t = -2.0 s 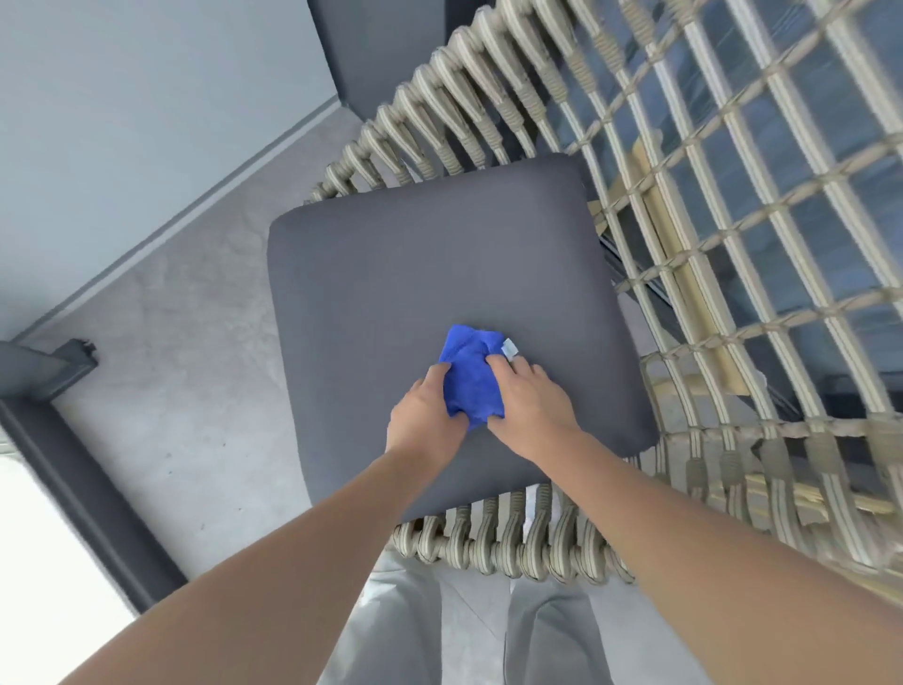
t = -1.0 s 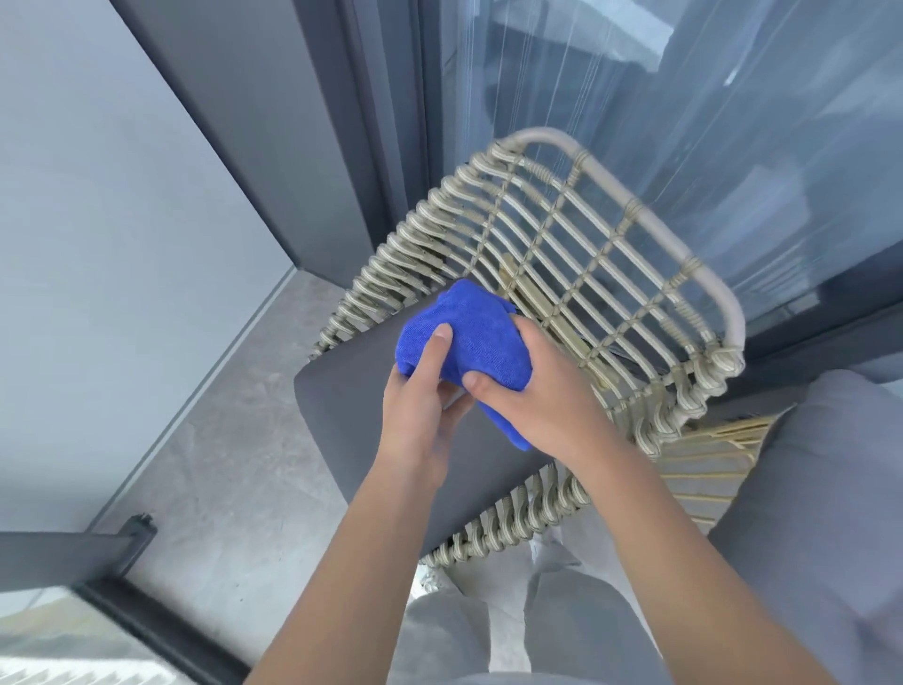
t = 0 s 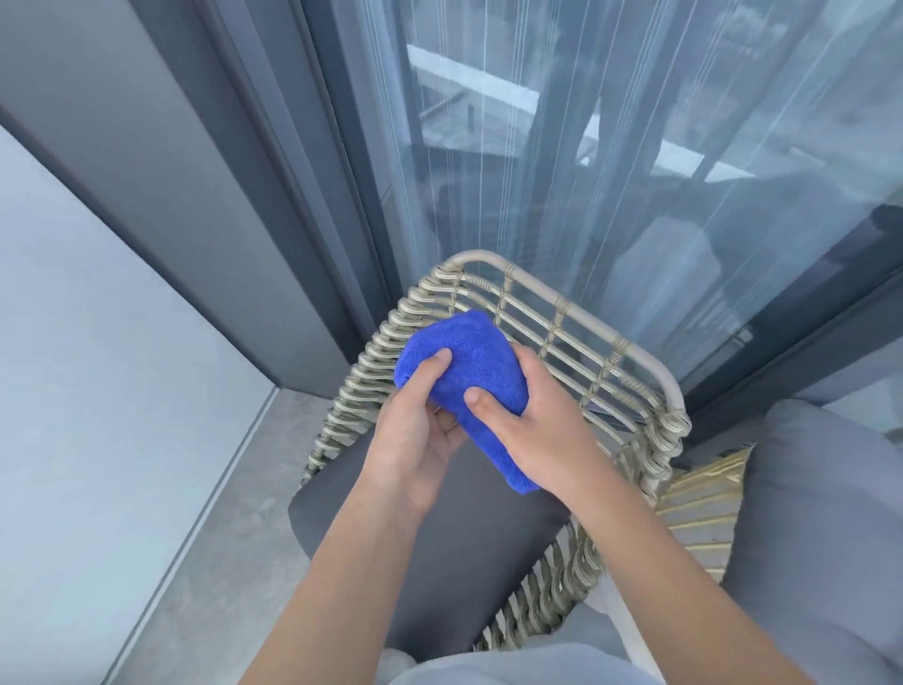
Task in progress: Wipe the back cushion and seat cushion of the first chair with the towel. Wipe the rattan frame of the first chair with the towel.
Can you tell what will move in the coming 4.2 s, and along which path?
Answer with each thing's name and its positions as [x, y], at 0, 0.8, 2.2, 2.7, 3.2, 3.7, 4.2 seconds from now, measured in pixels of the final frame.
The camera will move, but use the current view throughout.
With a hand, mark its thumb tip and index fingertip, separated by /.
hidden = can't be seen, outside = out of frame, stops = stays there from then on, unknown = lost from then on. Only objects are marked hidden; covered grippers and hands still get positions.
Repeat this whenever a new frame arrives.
blue towel: [471, 377] [395, 389] [289, 367] [349, 381] [378, 448] [374, 395] [363, 369]
left hand: [452, 360]/[470, 358] [387, 359]/[417, 359] [293, 334]/[317, 338] [347, 351]/[368, 357] [393, 434]/[412, 446] [380, 373]/[395, 375] [353, 346]/[354, 346]
right hand: [472, 390]/[483, 352] [378, 399]/[424, 371] [275, 357]/[308, 369] [357, 380]/[361, 400] [370, 417]/[402, 458] [385, 392]/[408, 400] [353, 372]/[368, 379]

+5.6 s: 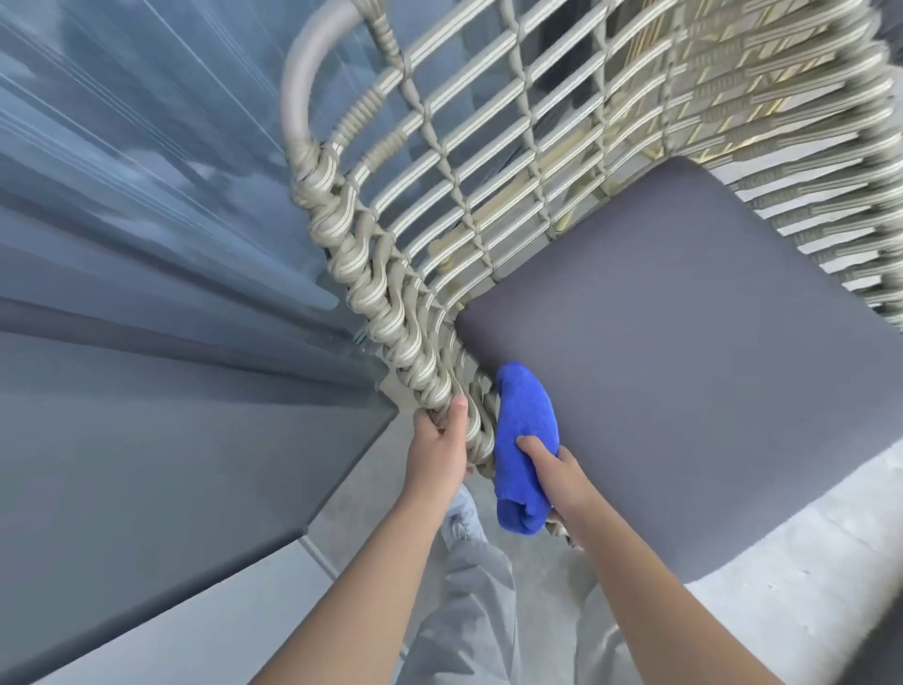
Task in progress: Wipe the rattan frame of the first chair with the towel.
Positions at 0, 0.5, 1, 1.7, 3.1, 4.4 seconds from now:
blue towel: [523, 445] [519, 372] [463, 215] outside [411, 146] outside
left hand: [464, 389]/[457, 406] [392, 268]/[388, 285] outside/[325, 82] outside/[351, 55] outside/[320, 65] [315, 6]/[356, 75]
right hand: [516, 443]/[515, 459] [512, 375]/[518, 377] [454, 223]/[476, 209] outside [402, 182]/[426, 136] outside

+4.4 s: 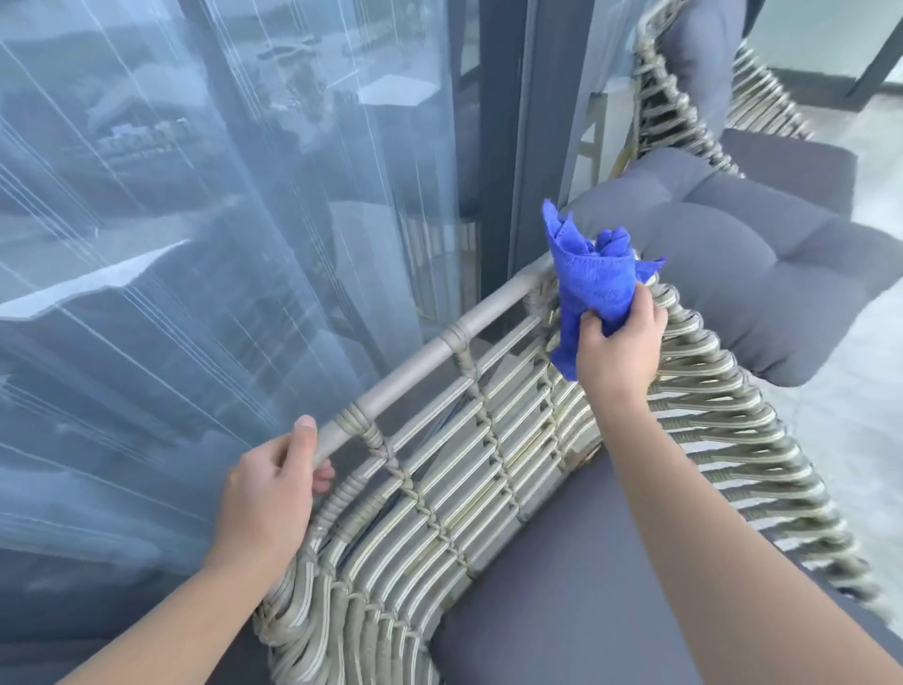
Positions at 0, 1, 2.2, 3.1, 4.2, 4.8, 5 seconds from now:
blue towel: [593, 287] [488, 363] [545, 358] [523, 378] [392, 521] [512, 451] [531, 443]
left hand: [301, 416]/[335, 462] [310, 410]/[343, 458] [310, 412]/[341, 455] [310, 410]/[340, 455] [307, 412]/[308, 474] [383, 517]/[383, 450] [438, 574]/[425, 512]
right hand: [589, 319]/[614, 288] [475, 407]/[494, 363] [545, 397]/[553, 376] [508, 422]/[517, 391] [390, 570]/[400, 515] [499, 489]/[511, 470] [521, 476]/[530, 459]

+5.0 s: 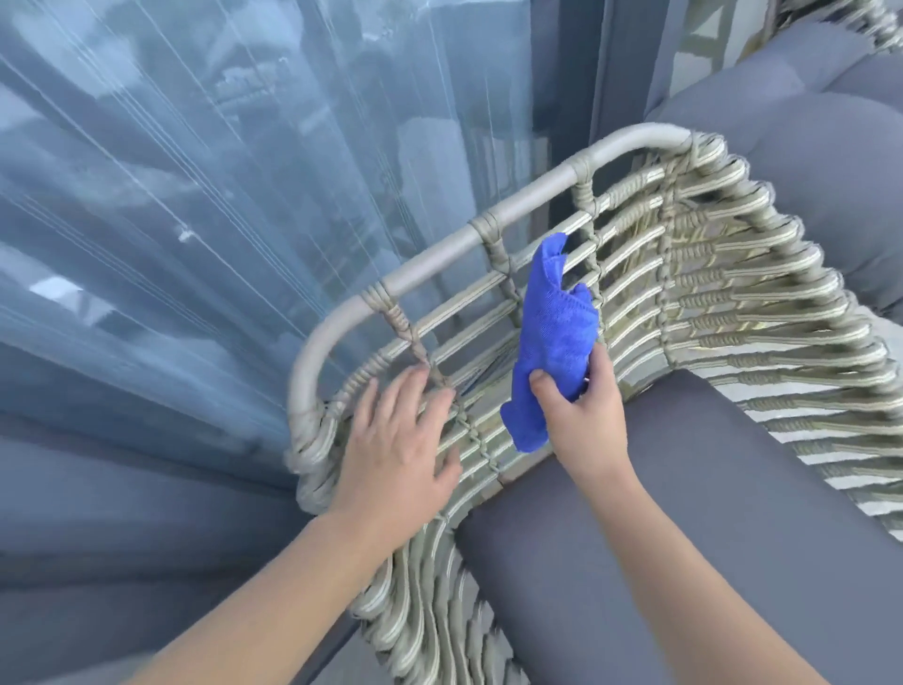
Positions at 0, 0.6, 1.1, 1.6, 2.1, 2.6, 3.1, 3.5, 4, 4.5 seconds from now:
blue towel: [553, 343] [661, 238] [579, 292] [460, 379] [399, 418] [582, 310] [667, 261] [620, 289] [553, 341] [473, 397]
left hand: [448, 455]/[441, 400] [464, 399]/[473, 393] [444, 426]/[462, 427] [416, 456]/[445, 477] [405, 480]/[435, 505] [451, 424]/[474, 431] [481, 402]/[508, 409] [472, 401]/[501, 411] [451, 437]/[480, 447] [413, 470]/[443, 480]
right hand: [540, 376]/[551, 359] [645, 273]/[663, 253] [557, 323]/[584, 304] [440, 416]/[470, 391] [389, 475]/[418, 451] [564, 345]/[589, 326] [653, 301]/[686, 268] [608, 325]/[627, 292] [537, 378]/[561, 344] [458, 441]/[482, 403]

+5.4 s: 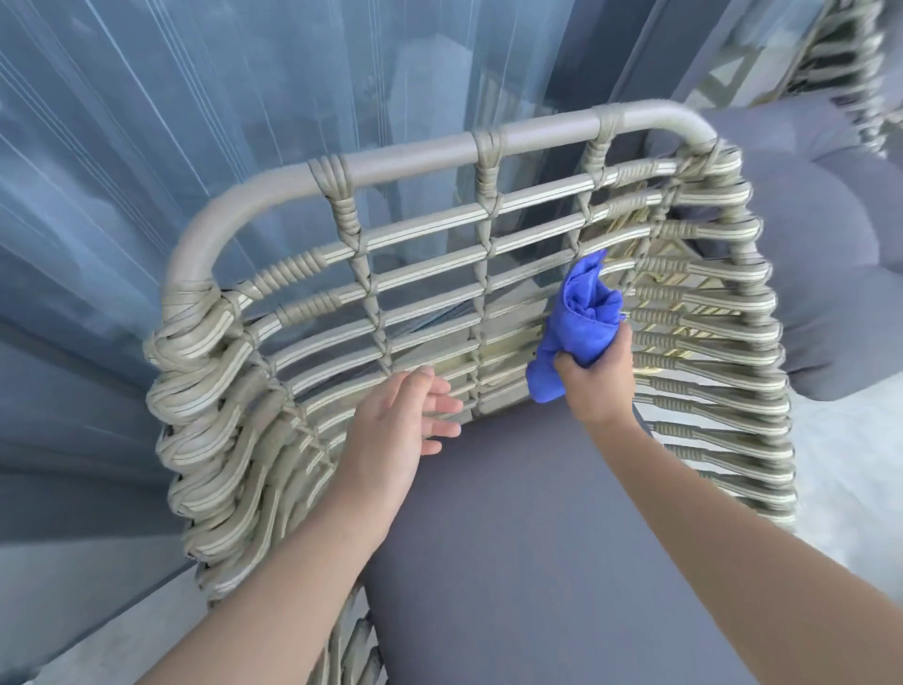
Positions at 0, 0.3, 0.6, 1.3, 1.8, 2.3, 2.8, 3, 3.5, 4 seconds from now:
blue towel: [580, 323] [639, 319] [599, 313] [532, 340] [454, 366] [455, 373] [456, 380] [572, 346] [612, 328] [586, 347]
left hand: [425, 371]/[452, 391] [478, 361]/[499, 380] [465, 363]/[485, 382] [412, 393]/[438, 411] [353, 435]/[382, 452] [315, 453]/[356, 471] [396, 408]/[425, 424] [446, 388]/[472, 403] [453, 389]/[475, 403] [432, 389]/[456, 403]
right hand: [560, 357]/[588, 331] [615, 345]/[652, 331] [573, 339]/[610, 325] [512, 367]/[546, 343] [433, 398]/[469, 370] unknown

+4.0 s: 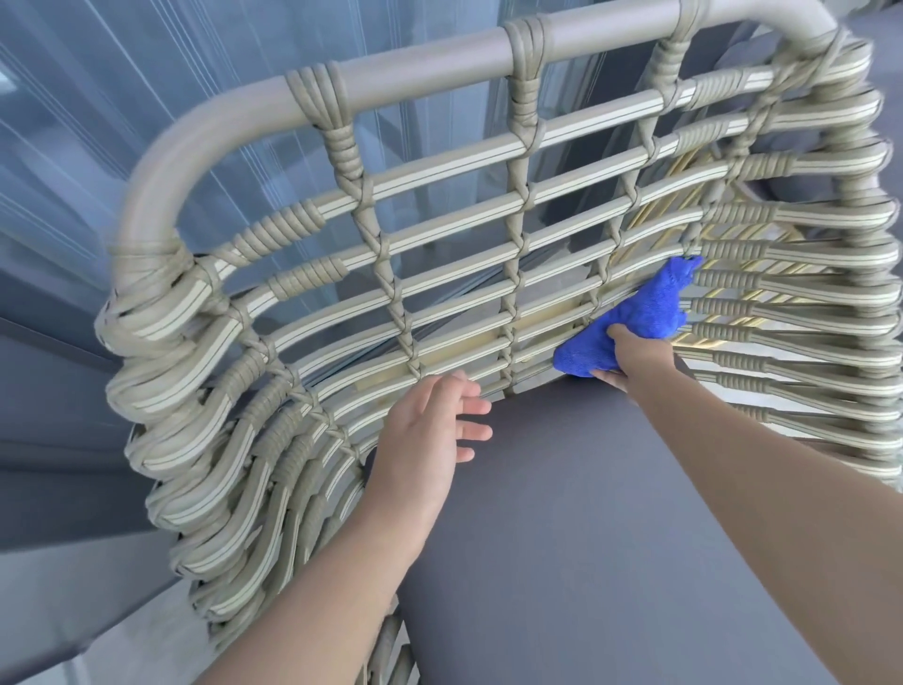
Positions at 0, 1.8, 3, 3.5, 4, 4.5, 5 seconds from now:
blue towel: [634, 321] [366, 373] [289, 480] [327, 551] [295, 323] [252, 397] [348, 391]
left hand: [454, 373]/[483, 390] [273, 428]/[314, 441] [178, 275]/[169, 286] [167, 281]/[165, 307] [175, 277]/[162, 296] [144, 289]/[157, 298] [142, 288]/[160, 301]
right hand: [605, 330]/[624, 338] [353, 431]/[367, 384] [318, 509]/[277, 488] [360, 578]/[328, 555] [259, 391]/[284, 342] [236, 460]/[239, 422] [330, 435]/[349, 396]

